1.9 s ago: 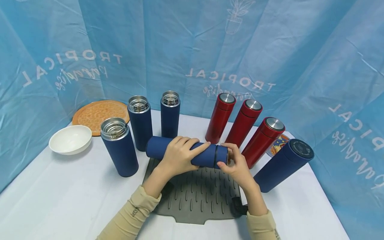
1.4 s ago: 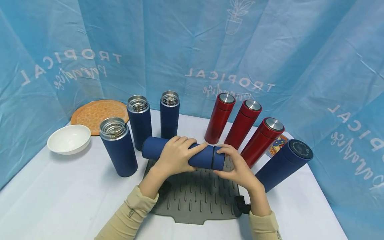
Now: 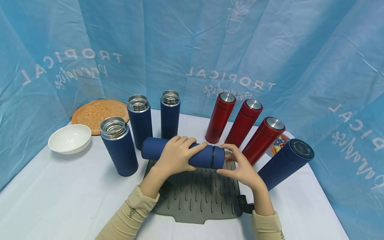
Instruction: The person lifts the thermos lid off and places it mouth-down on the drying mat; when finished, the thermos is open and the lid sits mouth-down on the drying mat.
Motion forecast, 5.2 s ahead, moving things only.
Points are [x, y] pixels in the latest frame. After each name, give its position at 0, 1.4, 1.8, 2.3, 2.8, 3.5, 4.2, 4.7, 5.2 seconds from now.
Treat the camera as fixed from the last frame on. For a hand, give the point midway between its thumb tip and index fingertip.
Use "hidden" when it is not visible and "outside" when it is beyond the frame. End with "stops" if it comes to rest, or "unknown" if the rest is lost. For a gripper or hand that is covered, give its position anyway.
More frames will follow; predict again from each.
blue thermos lid: [219, 158] [220, 159] [220, 158] [219, 158] [219, 158] [221, 158] [220, 159] [225, 157] [229, 155]
left hand: [198, 156] [200, 157] [199, 157] [199, 157] [198, 157] [199, 157] [199, 157] [197, 154] [192, 143]
right hand: [214, 157] [217, 153] [215, 155] [217, 150] [215, 156] [216, 153] [218, 150] [221, 151] [224, 150]

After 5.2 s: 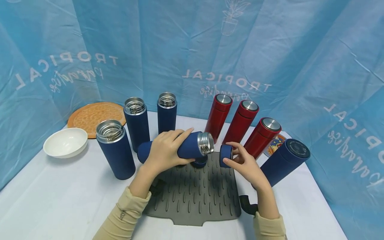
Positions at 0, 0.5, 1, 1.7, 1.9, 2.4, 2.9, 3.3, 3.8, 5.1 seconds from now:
blue thermos body: [176, 148] [181, 129] [191, 125] [192, 126] [193, 124] [193, 122] stops
blue thermos lid: [226, 156] [223, 158] [222, 160] [221, 161] [221, 161] [220, 162] [217, 160] stops
left hand: [189, 145] [183, 122] [189, 119] [190, 119] [190, 117] [190, 112] unknown
right hand: [221, 151] [217, 154] [214, 157] [213, 159] [213, 159] [213, 159] [212, 158] [209, 160] [209, 160] [216, 122]

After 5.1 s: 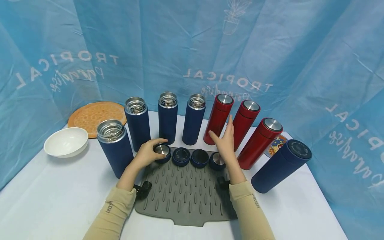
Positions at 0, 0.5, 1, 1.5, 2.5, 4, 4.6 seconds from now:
glossy red thermos body: [217, 122] [217, 122] [218, 122] [220, 122] [215, 140] [207, 159] [207, 159]
red thermos lid: [224, 102] [224, 102] [224, 103] [227, 105] [199, 125] [176, 151] [177, 151]
left hand: [163, 148] [162, 149] [162, 149] [162, 148] [162, 149] [175, 141] [174, 141]
right hand: [217, 122] [216, 116] [214, 117] [216, 118] [211, 138] [189, 157] [189, 156]

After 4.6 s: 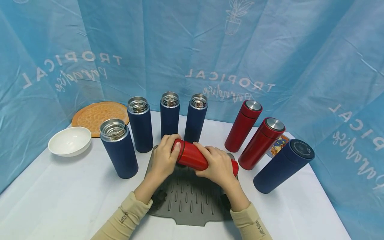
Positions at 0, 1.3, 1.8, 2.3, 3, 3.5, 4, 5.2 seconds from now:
glossy red thermos body: [208, 159] [217, 156] stops
left hand: [176, 140] [177, 147] [177, 142] [177, 150] stops
right hand: [190, 156] [197, 153] stops

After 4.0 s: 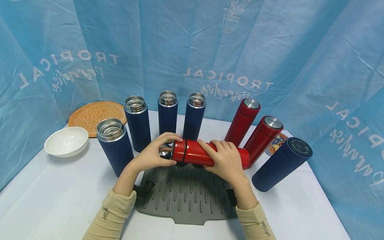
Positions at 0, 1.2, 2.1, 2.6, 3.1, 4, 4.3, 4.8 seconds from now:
glossy red thermos body: [217, 155] [217, 154] [217, 154] [216, 152] [220, 143] [227, 136] [227, 127] [219, 121]
red thermos lid: [179, 151] [179, 150] [178, 150] [174, 145] [165, 163] [162, 176] stops
left hand: [176, 150] [175, 148] [176, 149] [171, 145] [165, 163] [163, 177] [163, 177] unknown
right hand: [197, 153] [198, 152] [198, 152] [201, 149] [210, 139] [220, 133] [220, 124] [213, 118]

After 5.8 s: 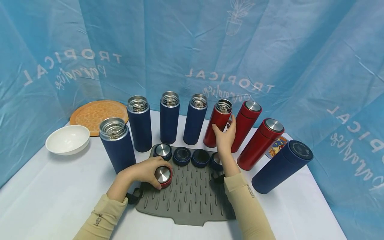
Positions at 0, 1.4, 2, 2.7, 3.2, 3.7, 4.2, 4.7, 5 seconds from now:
matte red thermos: [244, 125] [243, 125] [241, 125] [215, 148] [215, 154] stops
right hand: [219, 119] [240, 120] [237, 120] [205, 141] [195, 152] [193, 154] stops

